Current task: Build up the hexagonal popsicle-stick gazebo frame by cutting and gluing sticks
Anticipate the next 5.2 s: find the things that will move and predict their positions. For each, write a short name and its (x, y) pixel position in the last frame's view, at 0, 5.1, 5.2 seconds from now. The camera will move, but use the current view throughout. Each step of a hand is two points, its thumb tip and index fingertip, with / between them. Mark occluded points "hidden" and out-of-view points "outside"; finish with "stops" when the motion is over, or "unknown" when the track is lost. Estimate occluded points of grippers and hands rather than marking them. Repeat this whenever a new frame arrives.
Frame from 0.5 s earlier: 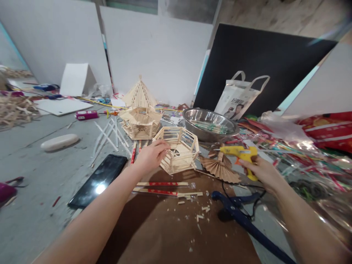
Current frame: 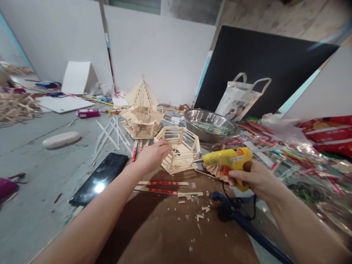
yellow hot glue gun: (231, 159) (206, 157) (206, 157)
right hand: (228, 174)/(224, 172) (201, 166)/(200, 164) (200, 166)/(199, 165)

